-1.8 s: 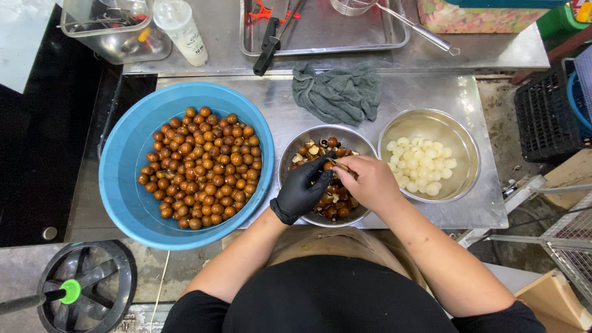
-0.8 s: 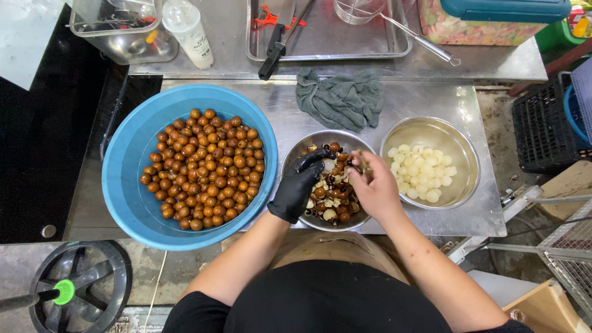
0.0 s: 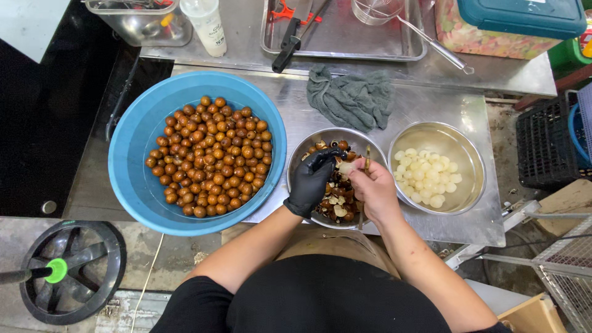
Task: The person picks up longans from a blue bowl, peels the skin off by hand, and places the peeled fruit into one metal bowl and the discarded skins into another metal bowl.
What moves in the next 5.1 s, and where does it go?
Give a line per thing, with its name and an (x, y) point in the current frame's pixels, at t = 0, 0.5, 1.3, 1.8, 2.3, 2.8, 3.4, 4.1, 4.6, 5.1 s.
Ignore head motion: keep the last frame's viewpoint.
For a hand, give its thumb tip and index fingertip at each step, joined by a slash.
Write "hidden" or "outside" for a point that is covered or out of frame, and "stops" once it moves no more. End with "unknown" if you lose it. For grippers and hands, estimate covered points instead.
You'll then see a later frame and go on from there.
thin metal pitting tool: (367, 168) (430, 175) (410, 183) (382, 193) (365, 200) hidden hidden (354, 170) (349, 176) (346, 181)
longan fruit: hidden hidden hidden hidden (309, 160) (331, 161) (338, 166) (334, 164) (337, 165) (338, 179)
black rubber glove: (310, 183) (294, 191) (226, 147) (226, 154) (274, 185) (301, 191) (309, 193) (303, 192) (308, 191) (310, 194)
left hand: (332, 164)/(337, 152) (317, 178)/(320, 158) (243, 156)/(251, 143) (245, 161)/(250, 147) (300, 163)/(316, 148) (325, 160)/(342, 150) (333, 170)/(340, 161) (331, 167)/(340, 155) (333, 174)/(336, 153) (334, 176)/(340, 172)
right hand: (353, 172)/(354, 169) (435, 171)/(439, 168) (393, 191)/(396, 170) (370, 199)/(368, 181) (360, 203)/(350, 185) (361, 193)/(352, 163) (360, 191)/(341, 162) (358, 183)/(355, 170) (351, 181)/(345, 179) (351, 192)/(354, 188)

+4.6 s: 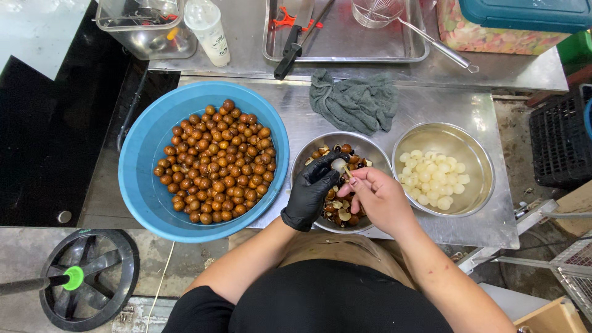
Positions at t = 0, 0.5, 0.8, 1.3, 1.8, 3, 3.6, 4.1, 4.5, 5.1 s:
thin metal pitting tool: (351, 176) (348, 181) (350, 188) (351, 187) (351, 192) (347, 193) (342, 193) (347, 189) (374, 168) (377, 167)
longan fruit: (339, 166) (340, 179) (338, 186) (342, 186) (343, 192) (339, 186) (336, 183) (341, 181) hidden hidden
black rubber glove: (311, 192) (313, 195) (310, 192) (315, 197) (318, 200) (312, 199) (311, 200) (307, 196) (300, 193) (299, 194)
left hand: (335, 174)/(338, 154) (337, 177)/(342, 173) (335, 170)/(343, 180) (342, 184)/(345, 179) (340, 181)/(345, 191) (333, 179)/(341, 189) (326, 177)/(337, 182) (331, 180)/(340, 175) (327, 179)/(329, 169) (327, 181)/(329, 172)
right hand: (353, 181)/(347, 179) (352, 192)/(356, 188) (352, 195)/(358, 194) (356, 193)/(362, 194) (354, 197)/(358, 199) (349, 194)/(347, 210) (345, 193)/(341, 201) (350, 192)/(344, 202) (376, 182)/(375, 168) (375, 180)/(371, 165)

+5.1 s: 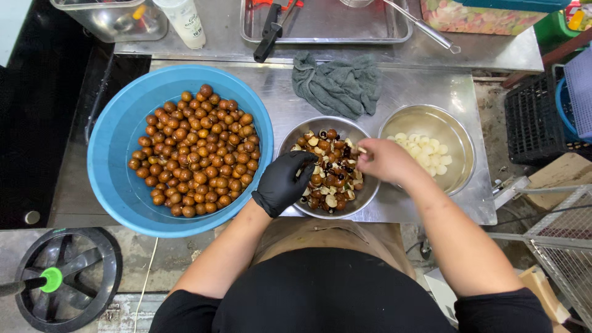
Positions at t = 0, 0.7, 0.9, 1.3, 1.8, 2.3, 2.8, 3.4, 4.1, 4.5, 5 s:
thin metal pitting tool: (362, 151) (361, 156) (361, 149) (358, 147) (366, 157) (360, 161) (342, 160) (337, 167) (337, 162) (351, 166) (355, 174)
longan fruit: hidden hidden (359, 157) (361, 157) (344, 163) (337, 164) (329, 155) (329, 154) (327, 152) (324, 141) hidden
black rubber glove: (284, 181) (305, 181) (296, 181) (292, 182) (301, 180) (303, 184) (301, 180) (301, 177) (299, 175) (300, 163) (334, 131)
left hand: (313, 167)/(314, 157) (330, 190)/(339, 172) (322, 190)/(330, 173) (325, 183)/(325, 161) (331, 165)/(338, 152) (335, 168)/(343, 155) (327, 160)/(332, 146) (325, 159)/(329, 146) (326, 158)/(328, 145) (326, 145)/(327, 134) (370, 122)/(378, 103)
right hand: (360, 163)/(356, 148) (368, 165)/(359, 150) (369, 163)/(359, 147) (364, 163)/(357, 135) (348, 170)/(350, 137) (344, 165)/(347, 141) (350, 170)/(346, 159) (345, 172)/(338, 166) (344, 166)/(339, 157) (354, 173)/(349, 162) (347, 183)/(350, 171)

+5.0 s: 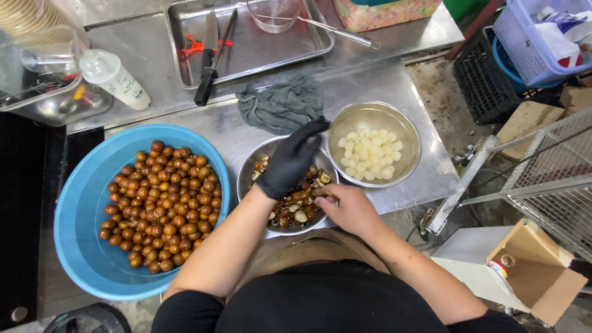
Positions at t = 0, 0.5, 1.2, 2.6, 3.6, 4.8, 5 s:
thin metal pitting tool: (324, 192) (360, 217) (322, 136) (284, 156) (307, 159) (325, 200) (328, 203)
black rubber glove: (290, 159) (338, 190) (286, 174) (278, 168) (286, 164) stops
left hand: (320, 144)/(324, 124) (352, 172)/(364, 167) (220, 204)/(260, 196) (252, 199)/(249, 179) (133, 212)/(134, 199) (142, 179)/(142, 168) (139, 177)/(139, 173)
right hand: (318, 203)/(319, 191) (352, 213)/(355, 206) (319, 137)/(318, 132) (286, 167)/(285, 162) (311, 169)/(305, 153) (322, 211)/(312, 189) (324, 211)/(315, 190)

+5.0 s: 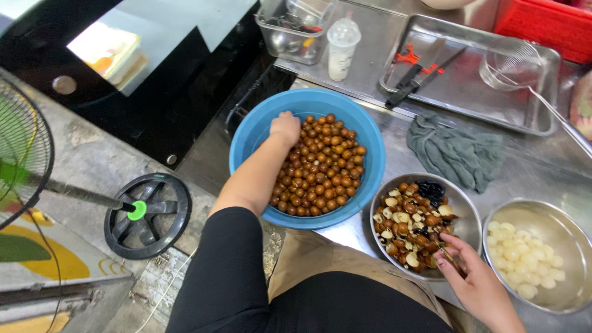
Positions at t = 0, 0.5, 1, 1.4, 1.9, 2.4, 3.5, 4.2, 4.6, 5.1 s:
thin metal pitting tool: (451, 259) (430, 243) hidden hidden hidden (435, 235) (432, 237) (423, 238) (421, 240) (417, 243)
longan fruit: hidden (394, 185) (429, 220) (431, 228) (427, 225) (426, 224) (415, 232) (403, 234) (402, 239) (401, 239)
left hand: (294, 125)/(295, 123) (383, 185)/(398, 174) (420, 221)/(432, 215) (421, 236)/(432, 236) (420, 228)/(433, 217) (424, 228)/(435, 215) (412, 220)/(419, 227) (413, 216)/(411, 245) (411, 218)/(403, 244) (417, 232)/(401, 242)
right hand: (444, 263)/(444, 238) (431, 251)/(427, 232) (447, 246)/(437, 211) (446, 237)/(440, 214) (443, 249)/(439, 223) (441, 246)/(435, 238) (432, 243)/(442, 248) (428, 246)/(435, 250) (428, 252)/(430, 246) (423, 249)/(424, 259)

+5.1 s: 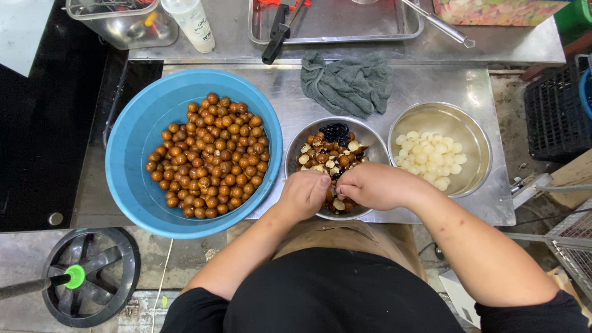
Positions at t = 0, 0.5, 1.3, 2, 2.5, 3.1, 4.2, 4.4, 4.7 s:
thin metal pitting tool: (333, 186) (335, 187) (339, 172) (335, 168) (333, 171) (333, 178) (340, 165) (348, 164) (359, 163)
longan fruit: (324, 186) (324, 186) (318, 158) (320, 164) (325, 172) (329, 177) (335, 170) stops
left hand: (328, 177)/(321, 191) (325, 168)/(331, 186) (316, 160)/(327, 158) (311, 154)/(327, 167) (316, 157)/(319, 177) (327, 161)/(322, 178) (331, 170)/(331, 169) (332, 175)/(333, 174) (329, 175)/(335, 164)
right hand: (339, 190)/(345, 197) (338, 187)/(340, 199) (340, 177)/(345, 180) (345, 176)/(343, 164) (344, 177)/(346, 174) (340, 181)/(342, 186) (338, 170)/(337, 159) (338, 170)/(338, 168) (352, 165)/(351, 161)

